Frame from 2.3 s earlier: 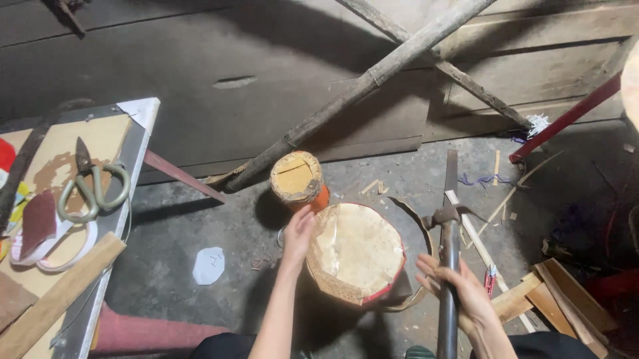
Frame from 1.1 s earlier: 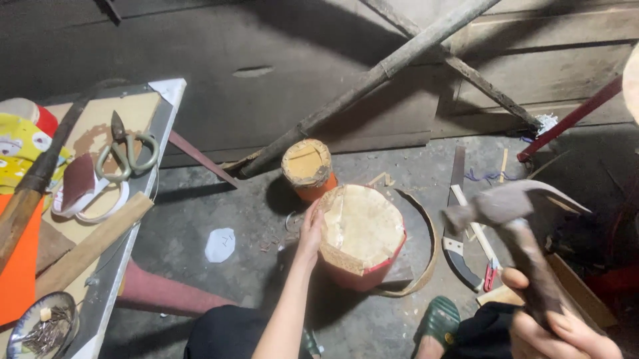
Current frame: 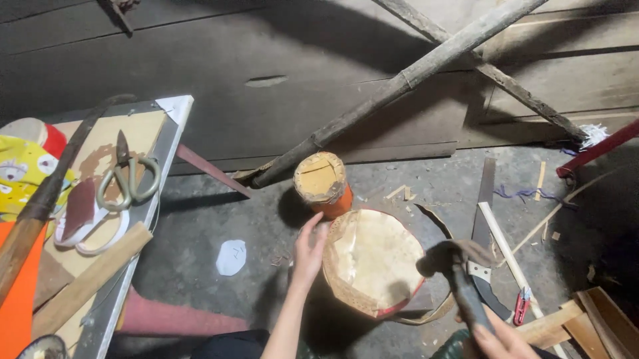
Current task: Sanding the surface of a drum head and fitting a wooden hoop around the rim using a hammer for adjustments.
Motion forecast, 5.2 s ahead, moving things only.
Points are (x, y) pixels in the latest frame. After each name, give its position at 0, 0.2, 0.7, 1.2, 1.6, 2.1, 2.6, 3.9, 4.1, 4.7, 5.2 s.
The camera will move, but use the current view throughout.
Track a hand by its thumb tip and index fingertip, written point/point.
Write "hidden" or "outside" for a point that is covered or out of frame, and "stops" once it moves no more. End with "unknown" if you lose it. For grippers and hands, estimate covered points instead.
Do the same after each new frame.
claw hammer: hidden (435, 280) (382, 235) (371, 234) (361, 231) (363, 227) (361, 224) (360, 225) (364, 224) (365, 226) (370, 226)
left hand: (325, 228)/(322, 214) (342, 220)/(338, 203) (346, 218)/(350, 204) (357, 223)/(357, 213) (358, 212)/(360, 211) (360, 213)/(359, 210) (352, 213)/(355, 212) (351, 209)/(353, 209) (351, 209)/(354, 212) (355, 212)/(356, 210) (350, 207)/(355, 210)

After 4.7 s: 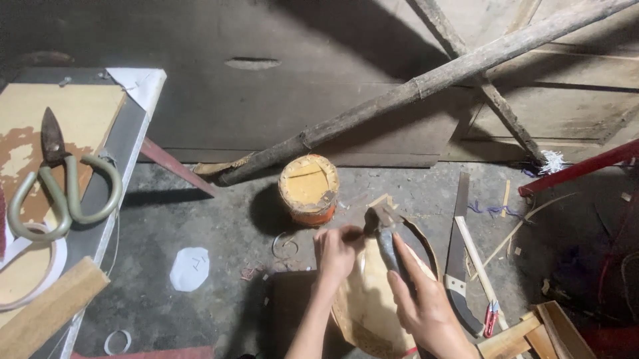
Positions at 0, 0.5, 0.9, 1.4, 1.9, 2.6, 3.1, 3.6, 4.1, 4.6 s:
claw hammer: (393, 262) (402, 265) (397, 263) (396, 263) (394, 265) (413, 269) (396, 266) (400, 263) (398, 264) (402, 261)
right hand: (393, 279)/(394, 236) (399, 284)/(403, 238) (396, 285)/(400, 238) (396, 284)/(399, 242) (395, 286)/(399, 242) (411, 292)/(418, 245) (395, 284)/(398, 242) (398, 282)/(402, 240) stops

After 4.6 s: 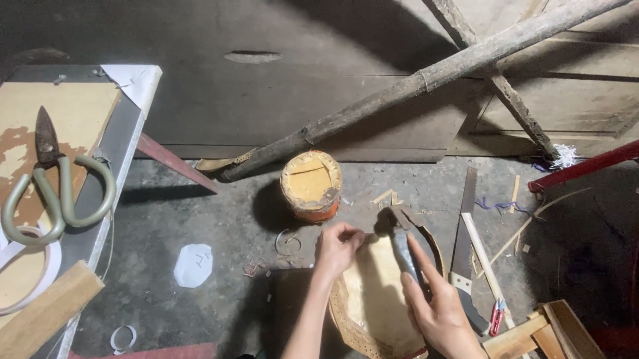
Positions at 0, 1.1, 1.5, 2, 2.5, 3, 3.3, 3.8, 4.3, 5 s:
claw hammer: (406, 261) (401, 266) (403, 263) (405, 260) (402, 261) (398, 264) (404, 270) (407, 279) (398, 277) (405, 280)
right hand: (403, 280)/(407, 238) (398, 288)/(402, 243) (403, 283)/(406, 239) (404, 280)/(409, 234) (400, 280)/(403, 234) (397, 280)/(396, 237) (403, 291)/(408, 246) (400, 302)/(410, 258) (399, 302)/(404, 259) (403, 300)/(406, 256)

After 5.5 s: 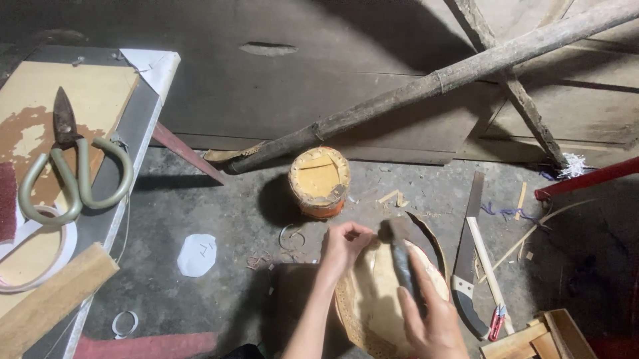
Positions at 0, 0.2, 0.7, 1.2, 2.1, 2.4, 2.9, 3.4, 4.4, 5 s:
claw hammer: (404, 271) (413, 272) (401, 272) (399, 269) (423, 267) (478, 301) (506, 320) (409, 282) (400, 278) (555, 323)
right hand: (403, 294)/(413, 251) (408, 292)/(418, 251) (400, 286)/(405, 246) (398, 284)/(404, 245) (418, 295)/(429, 245) (485, 329)/(476, 274) (496, 343)/(495, 285) (402, 286)/(407, 244) (393, 285)/(400, 243) (549, 306)/(524, 268)

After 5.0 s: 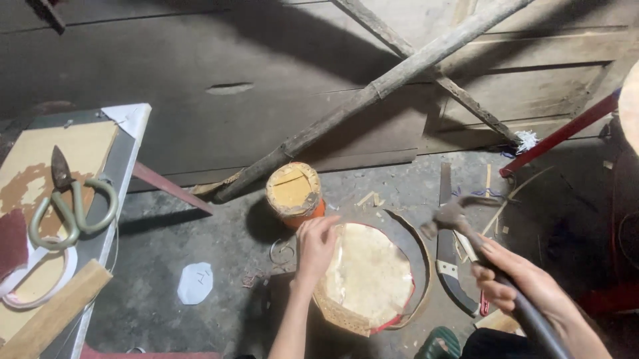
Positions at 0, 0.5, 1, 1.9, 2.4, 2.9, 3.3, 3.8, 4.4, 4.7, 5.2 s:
claw hammer: (491, 267) (568, 297) (578, 306) (571, 313) (563, 310) (560, 314) (550, 316) (537, 326) (505, 304) (488, 295) (412, 332)
left hand: (334, 227)/(339, 218) (332, 224)/(335, 219) (330, 233)/(335, 225) (320, 259)/(312, 241) (324, 263)/(317, 243) (326, 261)/(315, 246) (311, 248)/(306, 237) (321, 253)/(313, 238) (317, 254)/(311, 243) (319, 256)/(308, 235) (322, 267)/(311, 244)
right hand: (481, 252)/(463, 228) (502, 269)/(514, 283) (514, 272)/(526, 280) (516, 276)/(523, 280) (515, 278)/(522, 282) (510, 284)/(517, 292) (499, 294)/(505, 301) (476, 288)/(474, 294) (472, 281)/(470, 285) (472, 285)/(466, 289) (398, 344)/(425, 333)

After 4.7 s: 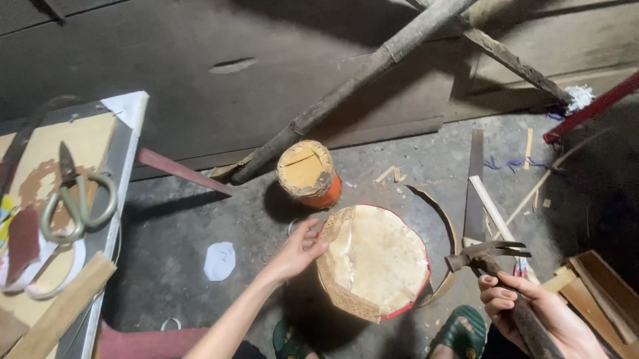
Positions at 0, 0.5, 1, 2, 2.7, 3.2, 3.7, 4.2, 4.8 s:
claw hammer: (511, 297) (431, 322) (423, 320) (413, 328) stops
large red drum with pale hide head: (372, 262) (372, 262) (372, 262) (372, 262) (372, 262) (371, 262) (371, 262) (375, 264) (388, 269)
left hand: (327, 245)/(318, 221) (329, 257)/(321, 231) (324, 250)/(314, 225) (330, 234)/(324, 215) (337, 231)/(332, 213) (333, 226)/(333, 211) (318, 195)/(340, 201) (328, 200)/(363, 212) (336, 207)/(359, 212)
right hand: (499, 274)/(492, 278) (418, 328)/(448, 317) (416, 315)/(441, 301) (446, 276)/(455, 265) (408, 264)/(419, 243) (408, 262)/(422, 242) (444, 276)/(436, 256) (442, 274)/(426, 254) (459, 269)/(426, 250)

